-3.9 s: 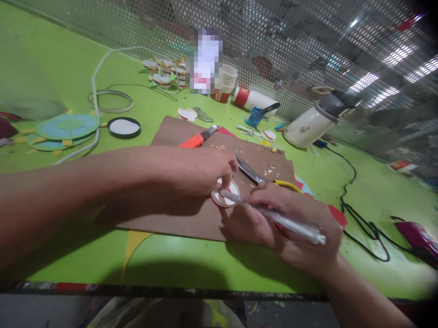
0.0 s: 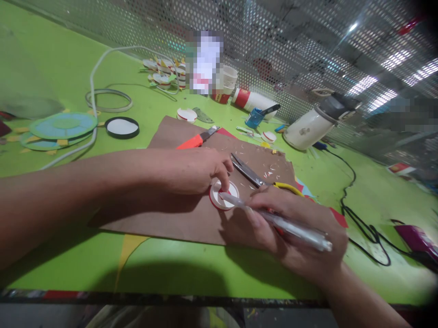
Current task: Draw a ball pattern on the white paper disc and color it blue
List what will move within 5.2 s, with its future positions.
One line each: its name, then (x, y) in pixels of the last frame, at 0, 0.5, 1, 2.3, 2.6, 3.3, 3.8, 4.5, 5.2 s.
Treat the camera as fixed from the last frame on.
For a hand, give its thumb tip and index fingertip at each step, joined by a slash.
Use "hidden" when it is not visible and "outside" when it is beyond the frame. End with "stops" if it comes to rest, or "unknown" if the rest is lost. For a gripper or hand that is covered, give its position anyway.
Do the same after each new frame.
translucent white pen: (275, 220) (276, 225) (277, 224) (279, 226) (282, 227) (294, 226) (291, 222) (295, 219) (288, 217)
right hand: (247, 209)/(244, 216) (246, 211)/(241, 219) (246, 211)/(243, 217) (248, 211)/(243, 218) (249, 213)/(246, 221) (256, 211)/(256, 224) stops

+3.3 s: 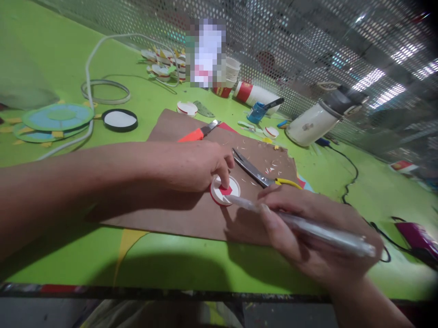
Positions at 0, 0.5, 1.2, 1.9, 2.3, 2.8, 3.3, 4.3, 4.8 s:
translucent white pen: (298, 224) (294, 219) (299, 217) (292, 215) (293, 214) (302, 213) (292, 213) (318, 201) (314, 180)
right hand: (258, 207)/(257, 221) (259, 204)/(254, 216) (259, 205)/(259, 218) (256, 205)/(258, 218) (258, 200)/(259, 218) (261, 202)/(261, 217) (251, 201)/(254, 218) (277, 192)/(278, 204) (286, 171)/(285, 181)

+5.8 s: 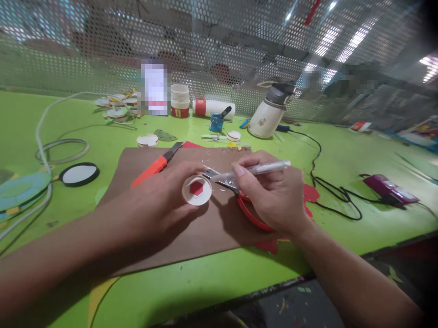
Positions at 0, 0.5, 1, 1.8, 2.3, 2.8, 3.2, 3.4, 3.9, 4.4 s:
white paper disc: (197, 190) hidden hidden (188, 189) (183, 185) (183, 186) (183, 187) (183, 188) (184, 187) (187, 193)
small red paper hexagon: (196, 189) (197, 203) (198, 222) (198, 222) (197, 225) (202, 216) (206, 223) (204, 231) (201, 253) hidden
translucent white pen: (250, 171) (250, 167) (245, 167) (228, 170) stops
right hand: (233, 167)/(234, 179) (235, 163)/(239, 173) (232, 164)/(230, 170) (213, 190)/(213, 200) (202, 221)/(200, 234) (210, 208)/(211, 222) (213, 216)/(206, 226) (214, 262)/(214, 270) (207, 240)/(207, 249) (216, 242)/(214, 246)

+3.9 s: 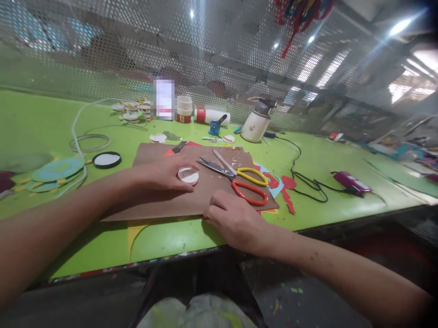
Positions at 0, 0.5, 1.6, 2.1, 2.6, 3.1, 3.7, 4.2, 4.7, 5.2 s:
white paper disc: (188, 176) (191, 181) (189, 182) (192, 173) (193, 185) (195, 185) (195, 189) stops
translucent white pen: (225, 162) (225, 162) (217, 161) (224, 156) (233, 150) (246, 144) (234, 155) (234, 160) (230, 166) (229, 166)
left hand: (192, 187)/(198, 174) (190, 198)/(202, 170) (192, 192)/(197, 173) (205, 171)/(195, 180) (193, 197)/(199, 177) (195, 196)/(195, 184) (197, 197)/(206, 180) (200, 195)/(206, 183) (200, 193)/(203, 188) (201, 194)/(205, 189)
right hand: (207, 214)/(207, 222) (215, 210)/(213, 214) (222, 166)/(212, 163) unknown

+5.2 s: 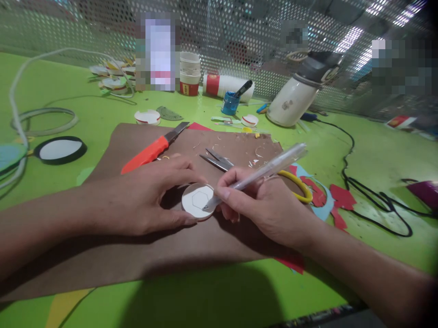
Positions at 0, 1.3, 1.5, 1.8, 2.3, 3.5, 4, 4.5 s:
left hand: (203, 215)/(210, 200) (202, 214)/(208, 202) (203, 212)/(208, 200) (204, 213)/(208, 201) (199, 213)/(210, 198) (189, 225)/(226, 183) (199, 215)/(213, 183) unknown
right hand: (198, 202)/(220, 198) (195, 206)/(221, 205) (194, 200)/(221, 199) (195, 200)/(220, 199) (206, 207)/(220, 205) (213, 188)/(229, 196) (207, 191)/(222, 197) (213, 181)/(228, 191)

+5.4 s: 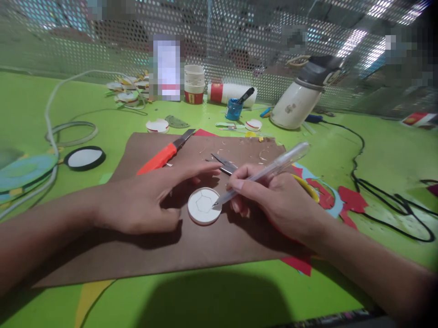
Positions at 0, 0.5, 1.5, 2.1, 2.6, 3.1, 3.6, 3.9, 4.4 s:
translucent white pen: (261, 176) (255, 178) (250, 181) stops
left hand: (187, 214)/(216, 165) (204, 220)/(216, 187) (204, 224)/(219, 173) (203, 226)/(218, 165) (204, 225)/(220, 168) (203, 224)/(219, 170) stops
right hand: (217, 188)/(233, 195) (217, 188)/(230, 201) (213, 194)/(225, 199) (212, 193)/(227, 199) (210, 196)/(228, 203) (211, 198)/(227, 204) (211, 196)/(228, 201) (209, 196)/(226, 198) (211, 200)/(227, 205)

